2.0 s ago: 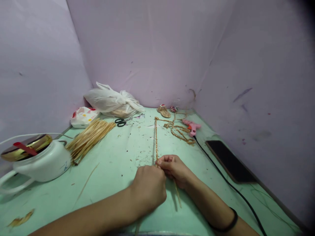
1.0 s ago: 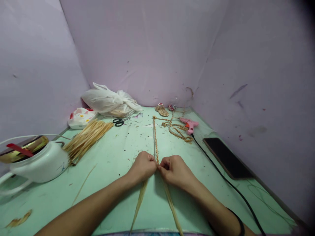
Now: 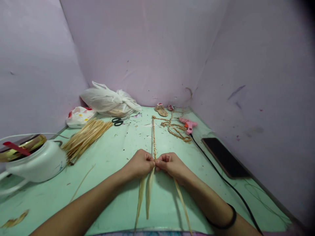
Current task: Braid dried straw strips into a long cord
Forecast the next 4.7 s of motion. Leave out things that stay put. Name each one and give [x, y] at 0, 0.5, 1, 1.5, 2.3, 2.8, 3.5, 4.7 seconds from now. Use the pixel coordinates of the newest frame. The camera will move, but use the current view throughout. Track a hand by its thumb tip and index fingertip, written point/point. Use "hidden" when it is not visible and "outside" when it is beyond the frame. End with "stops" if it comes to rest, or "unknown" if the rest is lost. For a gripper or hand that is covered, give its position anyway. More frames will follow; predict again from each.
left hand: [155, 165]/[150, 170] [152, 168]/[149, 176] [156, 184]/[156, 180] [152, 157]/[152, 163] [152, 170]/[152, 172] [153, 170]/[152, 171] [152, 169]/[151, 172] [153, 164]/[156, 170]
right hand: [155, 163]/[158, 167] [155, 166]/[157, 167] [154, 165]/[158, 167] [154, 164]/[157, 166] [159, 170]/[160, 174] [156, 177]/[155, 179] [156, 168]/[156, 171] [154, 167]/[157, 168]

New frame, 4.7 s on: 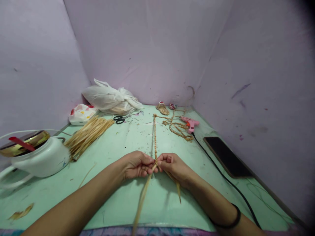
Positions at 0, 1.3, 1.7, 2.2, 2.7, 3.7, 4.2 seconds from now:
left hand: [154, 162]/[158, 168] [154, 169]/[153, 173] [155, 171]/[153, 171] [152, 170]/[153, 174] [155, 178]/[155, 183] [157, 167]/[153, 172] [153, 172]/[154, 172]
right hand: [155, 165]/[158, 166] [158, 172]/[160, 178] [158, 166]/[161, 174] [156, 167]/[160, 170] [156, 169]/[157, 169] [155, 167]/[157, 170] [158, 171]/[161, 175]

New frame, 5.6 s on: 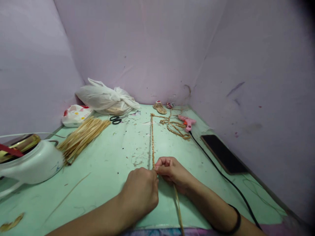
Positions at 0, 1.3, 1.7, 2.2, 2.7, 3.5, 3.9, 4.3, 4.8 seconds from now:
left hand: [155, 181]/[154, 188] [153, 175]/[153, 178] [157, 174]/[153, 176] [149, 175]/[148, 181] [156, 166]/[150, 179] [151, 178]/[153, 180] [153, 179]/[153, 180] [154, 179]/[155, 181] [155, 185]/[150, 195]
right hand: [154, 170]/[158, 170] [157, 185]/[158, 192] [155, 169]/[157, 169] [154, 172]/[157, 174] [153, 172]/[156, 173] [156, 178]/[161, 184] [153, 189]/[160, 194] [152, 176]/[156, 176] [154, 175]/[156, 177]

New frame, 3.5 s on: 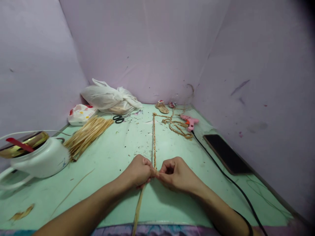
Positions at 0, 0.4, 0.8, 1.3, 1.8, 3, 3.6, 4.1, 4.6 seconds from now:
left hand: [153, 175]/[154, 177] [154, 176]/[154, 178] [155, 176]/[156, 179] [156, 183]/[151, 192] [155, 166]/[155, 164] [154, 179]/[151, 181] [152, 179]/[152, 184] [162, 196]/[156, 203] [153, 179]/[155, 183]
right hand: [158, 176]/[162, 181] [154, 185]/[161, 191] [153, 173]/[157, 174] [156, 173]/[157, 175] [153, 172]/[156, 174] [155, 175]/[163, 183] [157, 177]/[159, 176] [155, 174]/[157, 175] [150, 180]/[156, 176]

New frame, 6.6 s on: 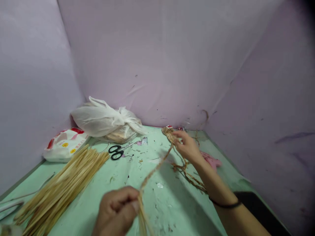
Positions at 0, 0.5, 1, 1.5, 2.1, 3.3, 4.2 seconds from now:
braided straw cord: [161, 162] [159, 147] [168, 157] [159, 157] [159, 163] [162, 167] [163, 146]
left hand: [139, 204]/[141, 218] [134, 155]/[134, 160] [158, 163]/[155, 166] [148, 149]/[146, 153] [151, 151]/[151, 155] [156, 160]/[153, 161] [158, 147]/[157, 149]
right hand: [174, 141]/[171, 136] [160, 151]/[163, 155] [168, 149]/[166, 151] [160, 156]/[163, 154] [159, 156]/[159, 160] [163, 165]/[163, 164] [165, 143]/[164, 141]

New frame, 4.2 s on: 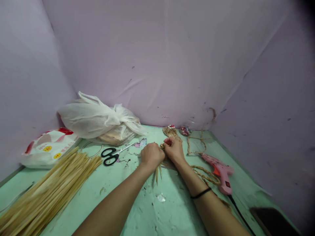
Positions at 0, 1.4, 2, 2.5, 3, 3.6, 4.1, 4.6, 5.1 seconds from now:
braided straw cord: [163, 148] [186, 169] [191, 198] [207, 222] [207, 208] [195, 152] [197, 151] stops
left hand: [158, 149]/[157, 151] [157, 153]/[157, 156] [158, 154]/[157, 156] [159, 153]/[157, 156] [159, 153]/[157, 156] [158, 154]/[157, 157] [159, 154]/[157, 154] [164, 153]/[159, 152] [163, 155]/[160, 153]
right hand: [166, 144]/[164, 142] [198, 188]/[202, 197] [202, 215]/[191, 221] outside outside [201, 128]/[197, 124] [171, 149]/[169, 147] [164, 158]/[167, 155] [166, 153]/[165, 156]

